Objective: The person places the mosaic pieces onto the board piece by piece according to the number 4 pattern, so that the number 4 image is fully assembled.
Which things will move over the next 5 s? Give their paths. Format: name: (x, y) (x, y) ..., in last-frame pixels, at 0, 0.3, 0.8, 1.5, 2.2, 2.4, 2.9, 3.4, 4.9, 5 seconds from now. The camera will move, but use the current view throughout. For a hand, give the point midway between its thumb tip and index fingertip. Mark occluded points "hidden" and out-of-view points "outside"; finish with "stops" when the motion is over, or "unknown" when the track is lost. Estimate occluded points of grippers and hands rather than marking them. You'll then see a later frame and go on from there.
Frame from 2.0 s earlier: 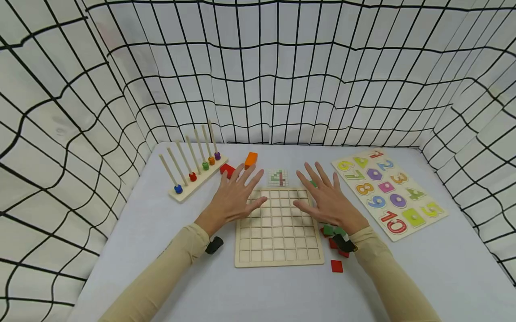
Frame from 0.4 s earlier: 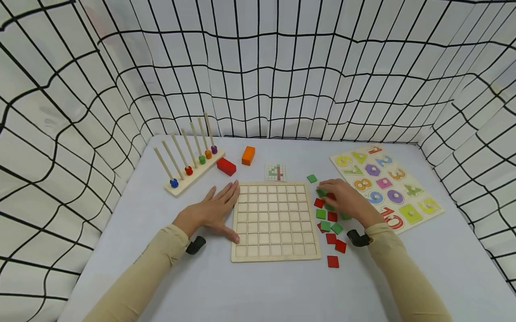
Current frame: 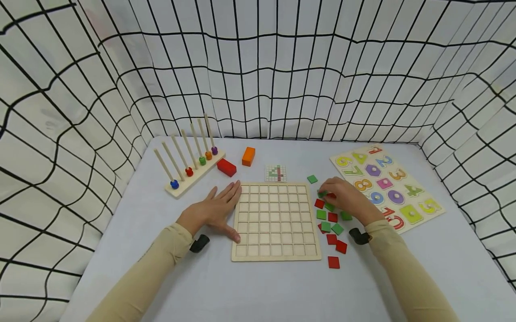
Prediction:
green square mosaic tile: (322, 193) (320, 193) (306, 189) (285, 190) stops
green square mosaic tile: (312, 179) (312, 179) (312, 179) (312, 179) (312, 179) (312, 179) (312, 179) (313, 181) (289, 191) (286, 192)
right hand: (310, 197) (308, 196) (295, 193) (273, 192) (274, 192) (277, 191) (292, 184) (301, 183) (279, 194) (276, 196)

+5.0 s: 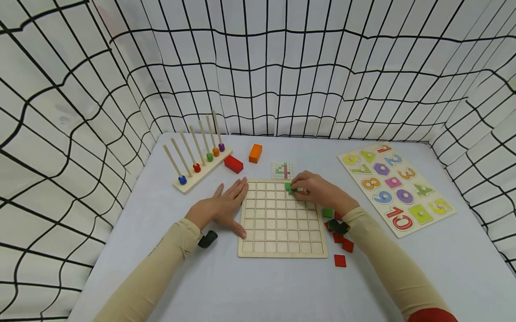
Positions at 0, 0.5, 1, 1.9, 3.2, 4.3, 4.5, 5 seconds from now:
green square mosaic tile: (293, 190) (280, 195) stops
light green square mosaic tile: hidden hidden hidden hidden (331, 210) (312, 204) (306, 202) (293, 201)
right hand: (283, 194) (272, 198) (271, 198) (275, 199) (314, 216) (300, 209) (293, 208) (281, 205)

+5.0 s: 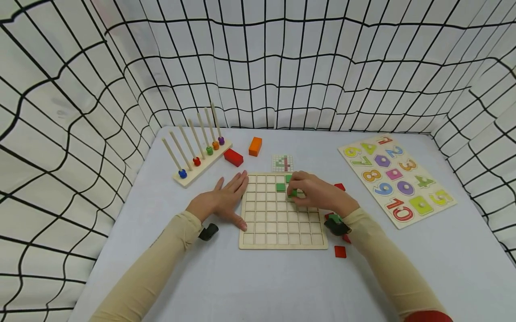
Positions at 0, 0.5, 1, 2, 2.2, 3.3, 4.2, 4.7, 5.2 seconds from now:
light green square mosaic tile: (293, 194) (280, 194) (276, 195) (272, 197) stops
right hand: (281, 199) (266, 200) (260, 200) (262, 202) (264, 201) (291, 197) (318, 198) (326, 201) (322, 200)

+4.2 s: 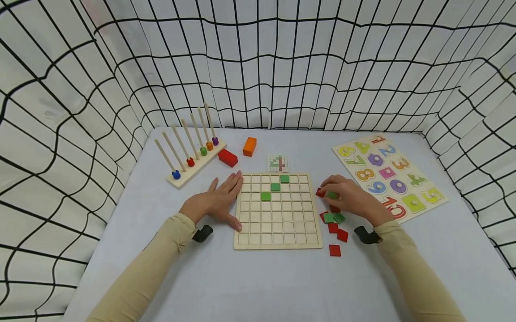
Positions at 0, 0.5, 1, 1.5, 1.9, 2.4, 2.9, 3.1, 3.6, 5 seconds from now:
light green square mosaic tile: (332, 195) (332, 196) (330, 194) (319, 197) (308, 196) (296, 197) (280, 198) (273, 200) (260, 202) (256, 206)
right hand: (312, 197) (320, 201) (317, 200) (306, 201) (298, 200) (286, 199) (270, 201) (264, 202) (250, 207) (248, 207)

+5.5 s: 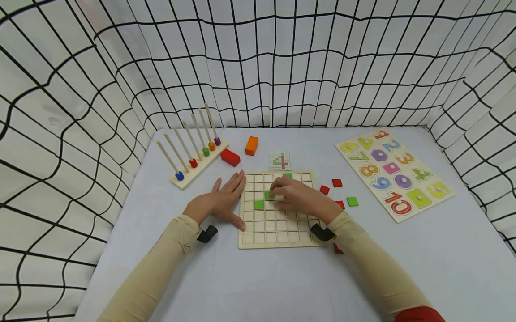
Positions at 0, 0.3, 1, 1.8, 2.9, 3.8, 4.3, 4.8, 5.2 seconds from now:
green square mosaic tile: hidden hidden hidden (332, 215) (322, 213) (285, 212) (271, 213) (264, 215) (260, 215)
right hand: (264, 202) (272, 202) (297, 206) (323, 222) (312, 217) (276, 215) (260, 215) (251, 218) (249, 219)

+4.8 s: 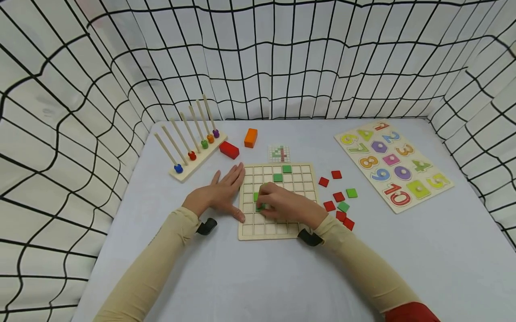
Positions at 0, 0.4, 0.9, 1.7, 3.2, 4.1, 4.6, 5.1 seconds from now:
light green square mosaic tile: (352, 193) (352, 193) (352, 193) (352, 193) (353, 195) (353, 196) (340, 198) (321, 201)
right hand: (250, 211) (248, 212) (249, 212) (278, 203) (339, 201) (338, 201) (327, 201) (309, 204)

